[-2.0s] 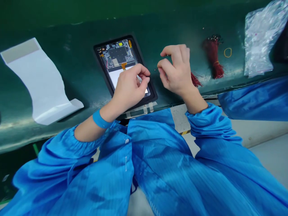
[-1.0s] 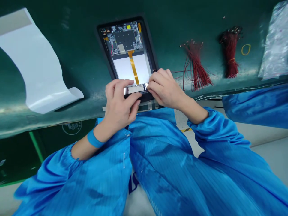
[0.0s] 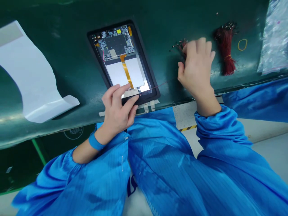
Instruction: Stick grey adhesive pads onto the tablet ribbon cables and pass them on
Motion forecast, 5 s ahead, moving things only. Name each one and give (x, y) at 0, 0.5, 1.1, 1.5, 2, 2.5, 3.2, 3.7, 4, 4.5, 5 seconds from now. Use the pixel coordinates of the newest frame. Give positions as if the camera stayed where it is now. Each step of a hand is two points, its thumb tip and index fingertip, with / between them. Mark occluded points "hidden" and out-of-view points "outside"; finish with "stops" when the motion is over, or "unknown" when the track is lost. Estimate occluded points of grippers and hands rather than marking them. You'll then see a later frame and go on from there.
open black tablet: (123, 65) (123, 65) (123, 65) (123, 65) (124, 67) outside outside stops
open black tablet: hidden hidden outside outside outside outside outside outside outside (115, 78) (116, 84)
white backing sheet with grey pads: (32, 75) (32, 75) (32, 75) (32, 75) (32, 75) (32, 75) (32, 75) (32, 75) (32, 75) (32, 75) (20, 87)
left hand: (135, 107)/(139, 98) (128, 92)/(129, 85) (95, 40)/(86, 40) (100, 45)/(89, 38) (68, 37)/(65, 39) outside outside outside outside (139, 114)/(140, 110) (24, 95)/(8, 86)
right hand: (172, 62)/(178, 58) (161, 81)/(161, 83) (152, 73)/(147, 73) (151, 74)/(147, 71) (133, 103)/(135, 104) outside (84, 32)/(73, 15) (81, 31)/(77, 27) outside (129, 54)/(122, 54) (97, 59)/(96, 71)

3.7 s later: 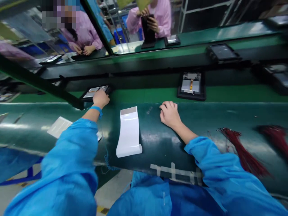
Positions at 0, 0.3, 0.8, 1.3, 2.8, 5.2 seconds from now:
open black tablet: (95, 94) (133, 99) (174, 141) (174, 144) (176, 135) (176, 135)
white backing sheet with grey pads: (129, 132) (129, 132) (129, 132) (129, 131) (139, 171) (153, 211)
left hand: (108, 97)/(104, 95) (133, 112)/(131, 108) (186, 179)/(188, 175) (129, 138)/(123, 131) (135, 170)/(125, 140) unknown
right hand: (161, 112)/(159, 109) (169, 105)/(166, 102) (184, 126)/(177, 124) (166, 127)/(160, 131) (143, 176)/(147, 165) outside/(163, 192)

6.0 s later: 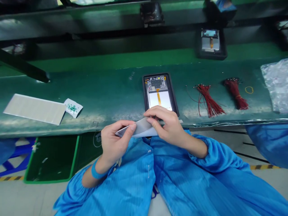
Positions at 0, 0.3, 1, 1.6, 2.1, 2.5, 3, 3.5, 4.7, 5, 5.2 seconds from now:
white backing sheet with grey pads: (140, 128) (140, 128) (114, 107) (105, 88) stops
grey adhesive pad: (142, 125) (141, 125) (163, 92) (164, 111) (157, 111) (156, 111) (156, 111) (160, 111) stops
left hand: (135, 124)/(135, 127) (134, 120)/(135, 126) (102, 85)/(99, 87) (153, 120)/(154, 119) (152, 120)/(153, 120) (154, 120)/(154, 119) (155, 121)/(156, 111) (157, 116)/(160, 111) (142, 80)/(142, 80) stops
right hand: (150, 118)/(143, 118) (152, 122)/(147, 123) (170, 101)/(170, 96) (167, 109)/(168, 112) (161, 109)/(161, 112) (162, 109)/(162, 112) (162, 109)/(162, 109) (169, 108)/(168, 110) (171, 92)/(167, 94) stops

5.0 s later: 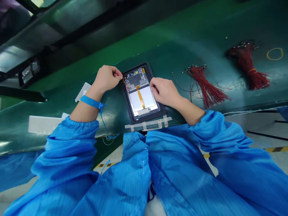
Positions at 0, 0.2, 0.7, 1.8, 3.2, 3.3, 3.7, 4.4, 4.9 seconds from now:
open black tablet: (141, 94) (141, 94) (141, 94) (141, 94) (141, 94) (141, 94) (141, 94) (146, 17) (163, 12)
open black tablet: (30, 72) (30, 72) (30, 72) (30, 72) (30, 72) (30, 72) (30, 72) (30, 72) (25, 57)
thin red wire: hidden hidden hidden (174, 73) hidden hidden (155, 107) hidden hidden
left hand: (119, 76)/(119, 79) (120, 77)/(121, 79) (64, 112)/(62, 113) (106, 120)/(105, 119) (146, 119)/(151, 114) (147, 119)/(151, 114) (144, 121)/(144, 112) (75, 106)/(71, 101) (65, 61)/(58, 59)
right hand: (153, 88)/(151, 89) (153, 88)/(151, 89) (153, 90)/(152, 91) (173, 74)/(174, 75) (151, 109)/(154, 110) (151, 109)/(154, 110) (154, 108)/(157, 106) (153, 39)/(154, 28) (114, 66)/(111, 59)

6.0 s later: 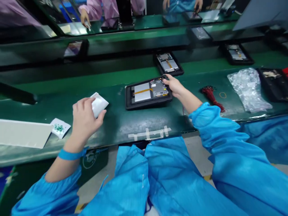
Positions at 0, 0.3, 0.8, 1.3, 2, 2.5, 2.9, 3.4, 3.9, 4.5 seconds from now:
open black tablet: (148, 93) (146, 100) (154, 110) (147, 107) (147, 107) (147, 107) (147, 107) (150, 110) stops
white backing sheet with grey pads: (99, 104) (97, 107) (110, 115) (118, 121) (116, 146) (112, 136) (97, 109) stops
grey adhesive pad: hidden hidden hidden hidden (97, 124) (103, 111) (133, 109) (154, 110) (146, 122) (146, 122)
left hand: (106, 110)/(97, 98) (99, 119)/(95, 113) (103, 131)/(105, 122) (113, 133)/(113, 125) (97, 124)/(101, 128) (106, 123)/(106, 115) (90, 107)/(74, 90) (138, 129)/(135, 122) (141, 131)/(140, 124) (145, 131)/(148, 123)
right hand: (160, 79)/(161, 75) (163, 92)/(166, 87) (160, 93)/(155, 86) (117, 110)/(114, 108) (106, 121)/(105, 121) (116, 108)/(118, 110) (143, 107)/(148, 108) (160, 108)/(164, 110) (153, 122)/(154, 123) (154, 122)/(154, 123)

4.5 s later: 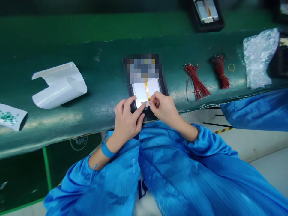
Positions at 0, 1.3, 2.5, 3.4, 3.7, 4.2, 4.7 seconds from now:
grey adhesive pad: (144, 104) (149, 103) (153, 103) (153, 103) hidden hidden hidden
thin red wire: hidden hidden (169, 82) (185, 91) (184, 90) (183, 90) hidden
left hand: (141, 114)/(144, 104) (139, 117)/(143, 106) (136, 113)/(140, 108) (149, 115)/(155, 108) (151, 116)/(156, 111) (153, 115)/(156, 108) (134, 95)/(131, 90)
right hand: (151, 103)/(152, 104) (160, 103)/(154, 103) (170, 81)/(168, 84) (156, 104)/(157, 107) (156, 104)/(157, 107) (158, 105)/(154, 106) (173, 92)/(166, 88)

